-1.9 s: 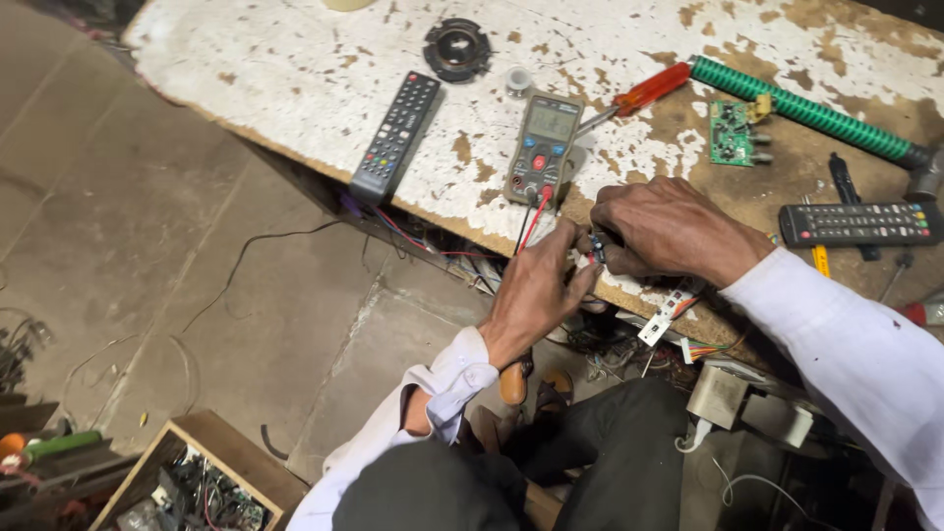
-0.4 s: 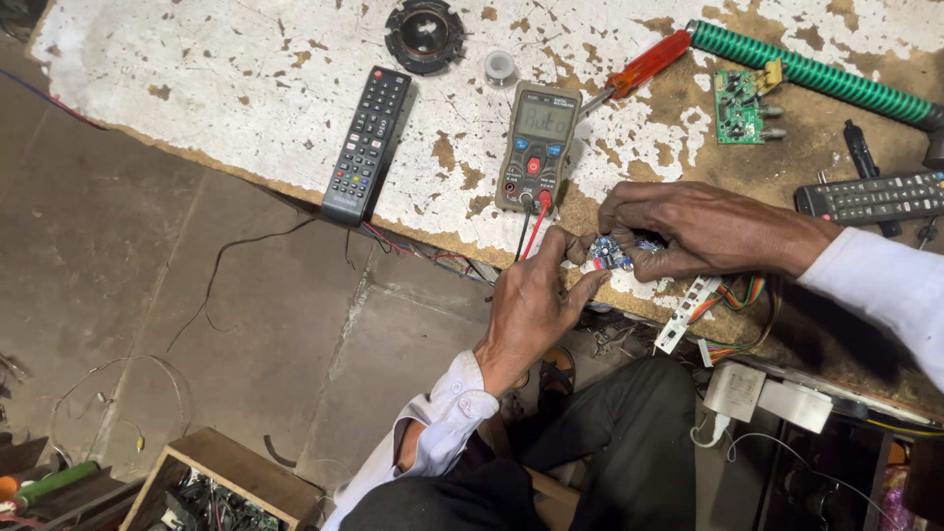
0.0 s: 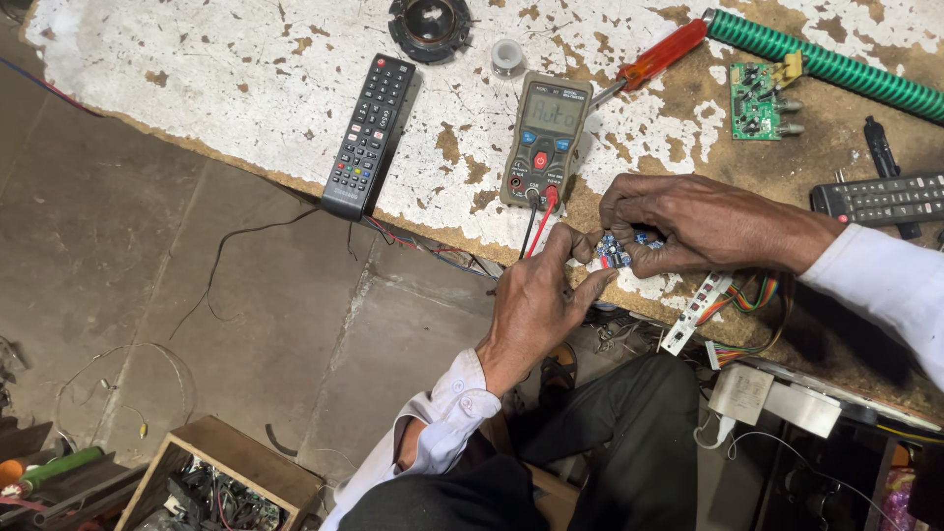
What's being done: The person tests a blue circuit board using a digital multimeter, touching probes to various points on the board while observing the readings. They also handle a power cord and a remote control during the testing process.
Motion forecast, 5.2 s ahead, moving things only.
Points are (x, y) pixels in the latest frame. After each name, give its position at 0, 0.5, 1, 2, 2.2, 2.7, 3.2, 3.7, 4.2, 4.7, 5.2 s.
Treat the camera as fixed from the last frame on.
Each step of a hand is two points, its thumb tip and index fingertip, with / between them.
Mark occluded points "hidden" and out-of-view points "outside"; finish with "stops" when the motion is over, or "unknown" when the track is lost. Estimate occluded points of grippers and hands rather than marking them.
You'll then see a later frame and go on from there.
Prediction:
blue circuit board: (627, 246) (626, 246) (627, 248) (699, 257) stops
white power adapter: (804, 409) (804, 409) (804, 409) (804, 409) (804, 409) (804, 409) (804, 409) (804, 409) (777, 432) (793, 522) outside
cream power cord: hidden hidden hidden hidden hidden (662, 424) (636, 447) (625, 410) (694, 449) outside outside
left hand: (611, 273)/(580, 250) (609, 274)/(577, 251) (613, 274)/(582, 251) (615, 400)/(607, 381) (613, 470)/(613, 441) (645, 517)/(647, 485) (627, 484)/(616, 474) (596, 412)/(591, 407) (609, 444)/(585, 404) outside (687, 521)/outside
right hand: (630, 285)/(609, 227) (627, 283)/(612, 227) (626, 278)/(609, 221) (693, 461)/(711, 435) (672, 428)/(681, 408) (673, 431)/(654, 426) (632, 467)/(620, 448) (671, 383)/(692, 368) (673, 471)/(666, 458) outside outside/(744, 518)

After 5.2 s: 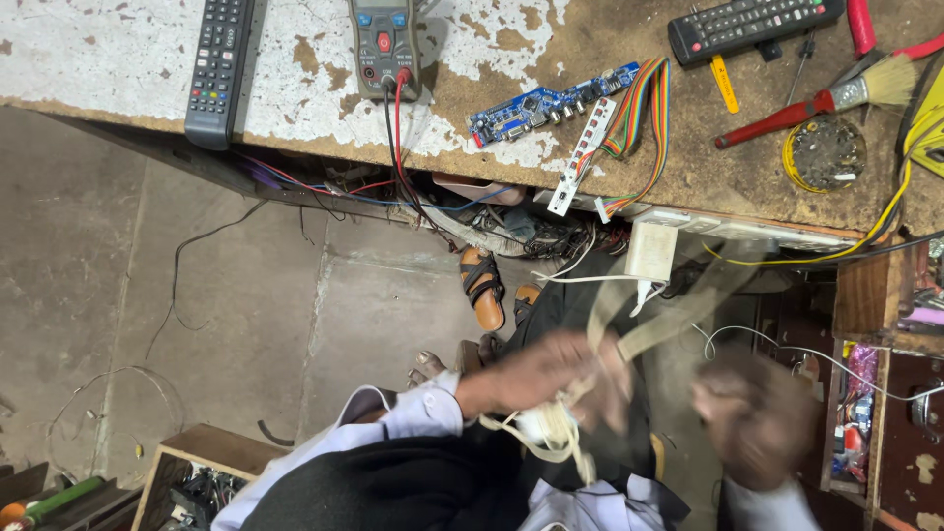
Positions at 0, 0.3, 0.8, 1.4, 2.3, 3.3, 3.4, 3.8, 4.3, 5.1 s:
white power adapter: (546, 426) (560, 348) (590, 411) (774, 284) (823, 279) (810, 265) stops
cream power cord: (578, 398) (536, 333) (533, 362) (576, 359) (584, 402) (535, 324) (524, 329) (539, 283) (488, 269) (497, 229)
left hand: (603, 358)/(630, 380) (529, 236)/(554, 265) (553, 315)/(585, 335) (548, 425)/(560, 431) (368, 346)/(389, 323) (577, 430)/(555, 418) (572, 432)/(559, 428) (543, 405)/(541, 392) (480, 282)/(457, 260) (493, 249)/(478, 225)
right hand: (714, 386)/(699, 369) (539, 385)/(557, 319) (585, 403)/(580, 362) (714, 292)/(768, 275) (770, 283)/(832, 279) (564, 313)/(534, 306) (514, 302)/(488, 291) (554, 222)/(526, 205) (490, 278)/(498, 216) (484, 226)/(488, 194)

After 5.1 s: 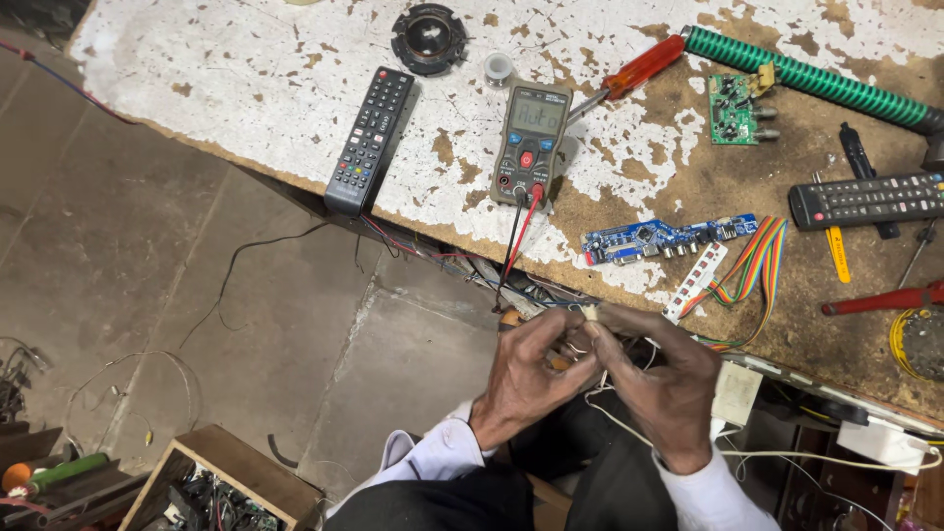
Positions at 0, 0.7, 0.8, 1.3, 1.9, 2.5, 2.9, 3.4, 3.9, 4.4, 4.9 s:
blue circuit board: (667, 239) (674, 237) (679, 237) (677, 245) (677, 245) (677, 245) (677, 245) (667, 249) (636, 257) (623, 254) (619, 252)
button strip with rainbow ribbon cable: (696, 280) (696, 280) (696, 280) (696, 280) (696, 280) (696, 280) (696, 280) (685, 290) (819, 242) (801, 274) (801, 274)
red multimeter probe with lead: (518, 240) (518, 240) (518, 240) (518, 240) (513, 267) (499, 374) (529, 383) (502, 299) (493, 307) (492, 318) (492, 314)
black multimeter probe with lead: (510, 236) (510, 236) (510, 236) (510, 236) (506, 267) (509, 385) (554, 372) (450, 265) (478, 287) (472, 281) (473, 277)
left hand: (599, 356)/(588, 328) (598, 264)/(609, 233) (600, 263)/(612, 234) (533, 307)/(517, 280) (522, 308)/(514, 302) (455, 342)/(483, 359) (533, 392)/(541, 384) (623, 298)/(604, 238) stops
right hand: (599, 335)/(613, 308) (612, 291)/(621, 269) (611, 287)/(620, 268) (612, 371)/(621, 348) (555, 414)/(558, 386) (507, 438)/(512, 437) (573, 402)/(572, 364) (785, 364)/(777, 329) (675, 282)/(664, 248) (644, 281)/(629, 253) (648, 283)/(626, 261)

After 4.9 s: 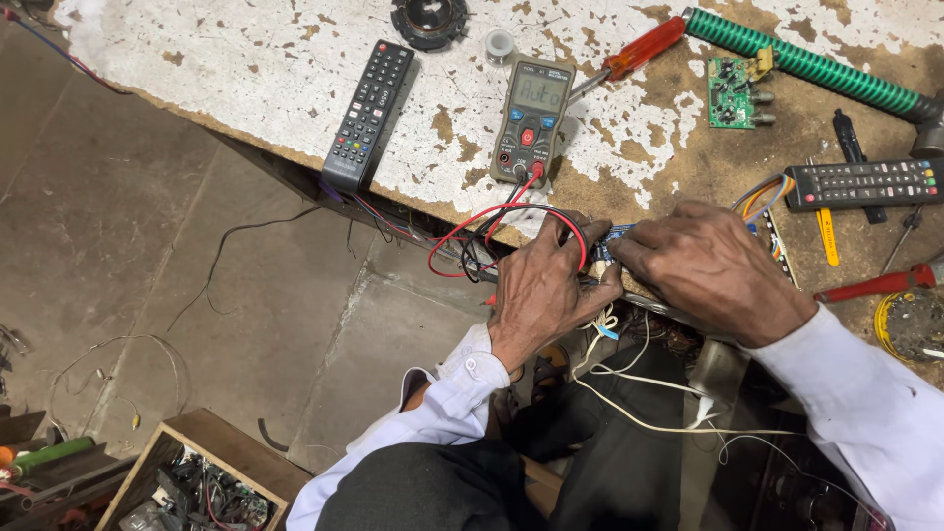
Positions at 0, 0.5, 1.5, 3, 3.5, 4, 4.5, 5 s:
blue circuit board: (615, 239) (640, 234) (674, 234) stops
black remote control: (864, 184) (864, 184) (864, 184) outside (672, 463) (703, 457) (718, 444) (723, 451)
red multimeter probe with lead: (491, 299) (498, 291) (606, 311) (552, 311) stops
black multimeter probe with lead: (472, 263) (479, 252) (590, 313) (544, 345) (542, 342) (545, 346) stops
left hand: (616, 276)/(602, 225) (618, 280)/(606, 227) (625, 339)/(644, 310) (506, 268)/(535, 286) (508, 263)/(537, 281) stops
right hand: (645, 268)/(623, 246) (636, 291)/(624, 247) (606, 357)/(609, 324) outside (683, 389)/(649, 390) (749, 389)/(709, 390) (777, 388)/(739, 384) (787, 395)/(739, 389)

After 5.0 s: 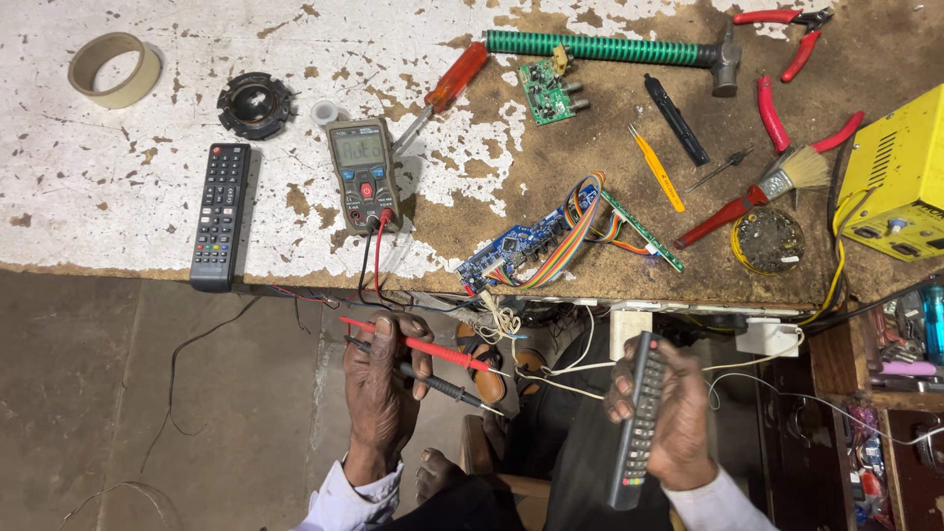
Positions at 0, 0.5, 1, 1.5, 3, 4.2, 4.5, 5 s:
black remote control: (637, 420) (708, 151) (663, 155) stops
red multimeter probe with lead: (438, 351) (467, 333) (491, 357) (587, 265) (572, 263) (579, 263) (567, 265) (568, 262)
black multimeter probe with lead: (441, 386) (470, 364) (466, 392) (392, 322) (421, 296) stops
left hand: (380, 326)/(413, 332) (452, 335)/(461, 311) (483, 381)/(497, 356) (305, 327)/(343, 285) (445, 287)/(447, 268) (449, 295)/(452, 283) (445, 293)/(440, 276) (443, 289)/(441, 274)
right hand: (670, 348)/(633, 358) (675, 116)/(704, 96) (531, 373)/(517, 338) (556, 265)/(557, 258) (535, 263)/(544, 261) (541, 266)/(542, 253) (531, 271)/(541, 258) (530, 266)/(537, 258)

